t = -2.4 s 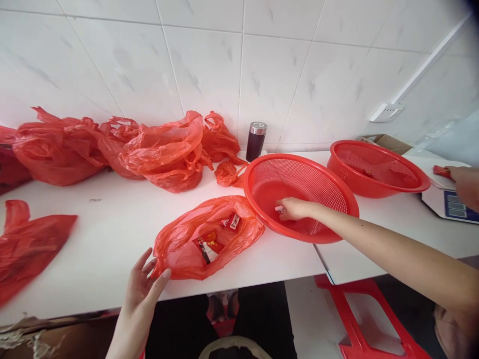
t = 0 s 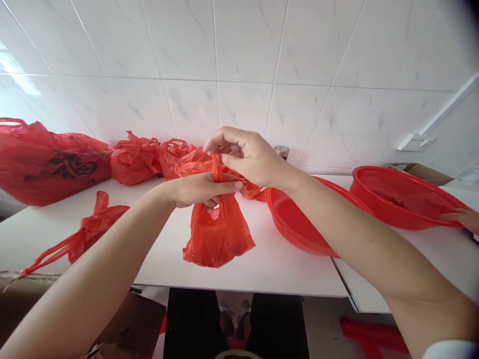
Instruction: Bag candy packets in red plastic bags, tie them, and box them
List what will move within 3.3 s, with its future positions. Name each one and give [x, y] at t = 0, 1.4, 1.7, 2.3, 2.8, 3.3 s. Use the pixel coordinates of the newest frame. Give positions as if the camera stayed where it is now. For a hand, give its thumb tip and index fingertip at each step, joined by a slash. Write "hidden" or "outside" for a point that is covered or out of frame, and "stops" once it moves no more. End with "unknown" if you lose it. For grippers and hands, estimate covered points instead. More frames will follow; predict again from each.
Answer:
left hand: [245, 186]/[237, 199] [198, 210]/[206, 207] [186, 227]/[195, 234] [197, 220]/[202, 227] [202, 219]/[204, 225] [199, 227]/[202, 228]
right hand: [222, 158]/[210, 157] [240, 183]/[237, 192] [240, 196]/[229, 199] [235, 203]/[234, 206] [239, 206]/[240, 209] [246, 206]/[244, 207]

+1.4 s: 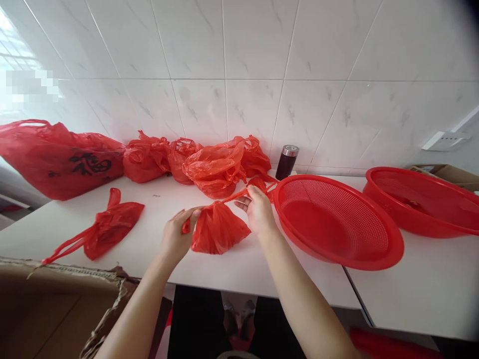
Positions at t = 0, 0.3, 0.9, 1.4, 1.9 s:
left hand: [202, 211]/[209, 207] [190, 227]/[199, 234] [201, 220]/[206, 227] [206, 219]/[209, 225] [203, 226]/[207, 228]
right hand: [244, 184]/[241, 193] [244, 197]/[234, 200] [240, 204]/[239, 206] [245, 206]/[245, 209] [251, 207]/[250, 208]

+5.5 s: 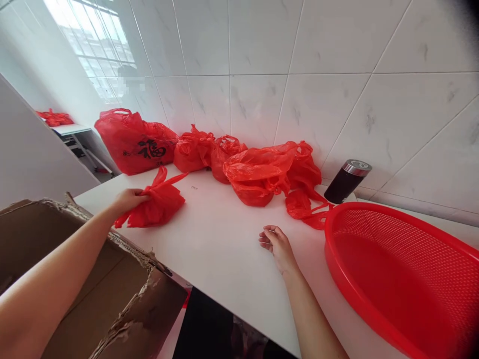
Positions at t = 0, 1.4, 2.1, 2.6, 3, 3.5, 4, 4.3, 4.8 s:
small red candy packet: hidden [209, 204] [267, 255] outside outside stops
dark purple thermos: [344, 184] [344, 184] [344, 184] [344, 184] [344, 184] [340, 184] [347, 171] [312, 214] [263, 327]
silver thermos lid: [357, 168] [357, 168] [357, 168] [357, 168] [357, 168] [352, 164] [365, 149] [340, 177] [286, 324]
left hand: [152, 198]/[147, 200] [210, 206]/[208, 199] [295, 294]/[298, 260] [316, 264]/[312, 252] [301, 252]/[300, 247] [291, 248]/[293, 250] [291, 243]/[290, 241] [309, 245]/[277, 196] outside/[271, 282]
right hand: [265, 228]/[265, 229] [253, 231]/[254, 235] [293, 270]/[288, 262] outside [422, 201]/[423, 191] [340, 168]/[364, 158] [347, 160]/[368, 139] [326, 200]/[330, 161] outside/[277, 308]

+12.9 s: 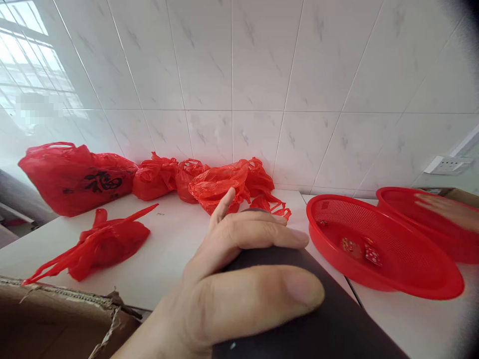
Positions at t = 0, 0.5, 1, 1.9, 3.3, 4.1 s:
dark purple thermos: hidden [281, 306] [270, 301] [267, 310] [258, 322] [261, 300]
silver thermos lid: hidden [344, 258] [280, 261] [278, 259] [276, 292] [273, 267]

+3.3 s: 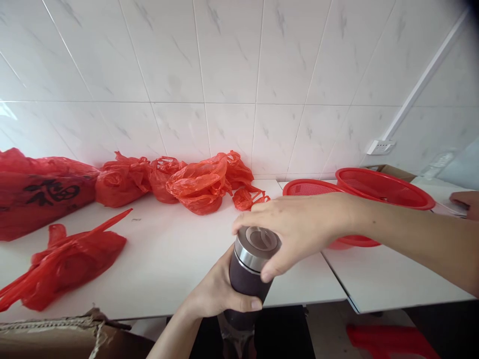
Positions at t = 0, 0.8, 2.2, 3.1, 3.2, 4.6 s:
dark purple thermos: [248, 284] [248, 268] [265, 171] [274, 171] stops
silver thermos lid: [257, 247] [254, 235] [266, 158] [277, 157] stops
crumpled empty red plastic bag: [247, 198] [247, 198] [247, 198] [239, 241] [240, 236] [268, 248]
left hand: [265, 307]/[262, 241] [268, 286]/[257, 240] unknown
right hand: [266, 281]/[240, 240] [265, 269]/[240, 229] [263, 161]/[268, 158] [225, 248]/[233, 245] [233, 240]/[227, 233] [255, 218]/[247, 222]

